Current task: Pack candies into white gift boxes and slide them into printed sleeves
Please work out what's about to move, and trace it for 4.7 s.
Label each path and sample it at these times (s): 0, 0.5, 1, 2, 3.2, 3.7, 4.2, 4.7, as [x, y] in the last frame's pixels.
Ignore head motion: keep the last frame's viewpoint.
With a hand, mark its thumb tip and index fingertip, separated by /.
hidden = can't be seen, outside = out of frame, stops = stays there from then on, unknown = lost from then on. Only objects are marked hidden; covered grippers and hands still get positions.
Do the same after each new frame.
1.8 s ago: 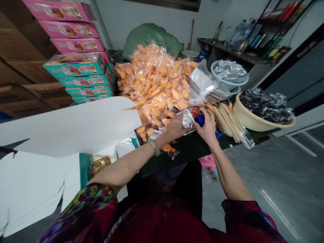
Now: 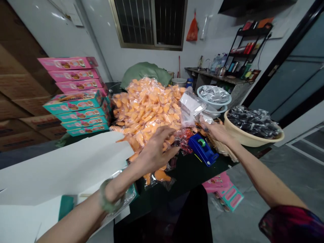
teal gift box with white interior: [96, 197] [96, 197] [96, 197] [103, 194] [95, 205] [98, 201] [92, 202] [92, 208]
silver foil tray: [207, 122] [205, 110] [203, 109] [199, 113] stops
left hand: [177, 146]/[177, 131] [93, 194]/[94, 179] [53, 226]/[57, 212] [113, 209]/[112, 211] [58, 221]/[63, 214] [71, 211]/[72, 207] [83, 197]/[86, 191] [33, 224]/[28, 214]
right hand: [209, 130]/[204, 122] [197, 117]/[197, 110] [201, 121]/[202, 119] [146, 148]/[144, 139] [154, 162]/[152, 158] [162, 139]/[164, 135] [177, 128]/[180, 124] [101, 177]/[97, 177]

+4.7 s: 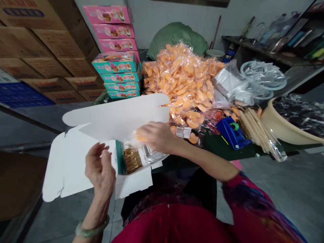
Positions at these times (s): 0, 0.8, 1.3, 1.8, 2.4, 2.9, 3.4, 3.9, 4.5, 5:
teal gift box with white interior: [141, 153] [140, 145] [142, 146] [142, 147] [142, 147] [142, 147] [142, 147] [141, 146] [146, 154] [135, 139]
pair of wrapped orange drumstick candies: [142, 136] [137, 147] [135, 145] [129, 157] [129, 157] [129, 157] [129, 157] [129, 157] hidden hidden
wrapped orange drumstick candy: hidden hidden [204, 110] [127, 148] [131, 143] [104, 131] hidden hidden hidden hidden
wrapped orange drumstick candy: hidden hidden hidden hidden [211, 117] [128, 148] [126, 150] [126, 150] hidden hidden
left hand: [107, 151]/[101, 144] [138, 166]/[138, 156] [136, 155]/[138, 154] [98, 144]/[112, 143] [129, 145]/[131, 141] [96, 136]/[90, 130] [92, 94]/[56, 67] [104, 129]/[100, 139] [129, 174]/[119, 149] [93, 141]/[104, 146]
right hand: [147, 133]/[142, 132] [201, 122]/[195, 116] [201, 114]/[200, 109] [134, 143]/[125, 144] [215, 120]/[216, 111] [125, 149]/[127, 154] [175, 135]/[176, 122] [165, 119]/[164, 116] [164, 166]/[160, 142] [148, 141]/[150, 132]

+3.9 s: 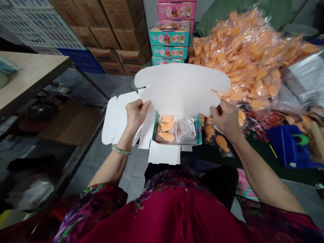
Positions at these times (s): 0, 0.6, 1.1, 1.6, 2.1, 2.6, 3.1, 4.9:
teal gift box with white interior: [177, 127] [177, 136] [175, 118] [172, 119] [172, 118] [176, 119] [176, 118] [173, 124]
left hand: [151, 101]/[146, 110] [163, 147]/[158, 123] [146, 109]/[149, 117] [155, 113]/[148, 120] [157, 113]/[150, 116] [143, 105]/[142, 110] [140, 106]/[150, 110] [160, 133]/[174, 126]
right hand: [211, 106]/[209, 103] [192, 152]/[195, 129] [190, 124]/[191, 115] [209, 100]/[210, 105] [202, 109]/[199, 106] [198, 114]/[200, 108] [197, 113]/[199, 108] [299, 154]/[310, 160]

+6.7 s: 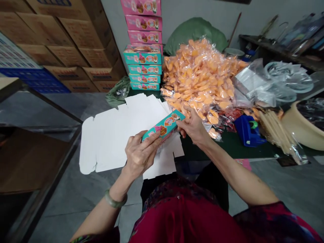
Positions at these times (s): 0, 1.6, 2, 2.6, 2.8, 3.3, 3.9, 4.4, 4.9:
teal gift box with white interior: [164, 129] [166, 126] [167, 127] [164, 129] [163, 130] [161, 127] [144, 70] [142, 40] [144, 40]
left hand: [155, 143]/[165, 136] [159, 137]/[163, 131] [160, 138]/[161, 133] [159, 142]/[157, 139] [159, 143]/[156, 143] [158, 143]/[154, 141] [116, 128]/[104, 118] [161, 164]/[159, 154] [158, 161]/[159, 154]
right hand: [173, 121]/[180, 107] [261, 136]/[269, 140] [254, 147]/[257, 152] [160, 133]/[167, 117] [156, 130]/[168, 121] [164, 136]/[176, 125] [175, 70]/[167, 50] [163, 57]/[159, 42] [161, 119]/[165, 115]

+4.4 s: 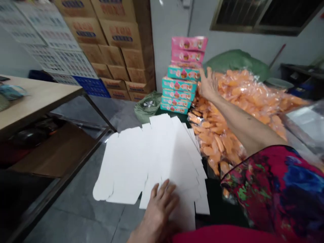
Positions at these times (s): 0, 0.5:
right hand: [201, 87]/[200, 72] [184, 148]/[189, 143]

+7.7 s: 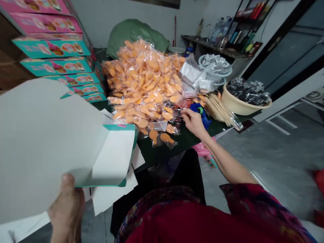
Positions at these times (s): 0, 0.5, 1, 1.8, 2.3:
teal gift box with white interior: hidden [97, 165] [104, 160] stops
small silvery sachet: [159, 126] [159, 126] [157, 128] [93, 177] [114, 169]
right hand: [180, 118]/[175, 116] [179, 120]/[179, 119] [159, 130]/[158, 131] [99, 184]/[92, 187] unknown

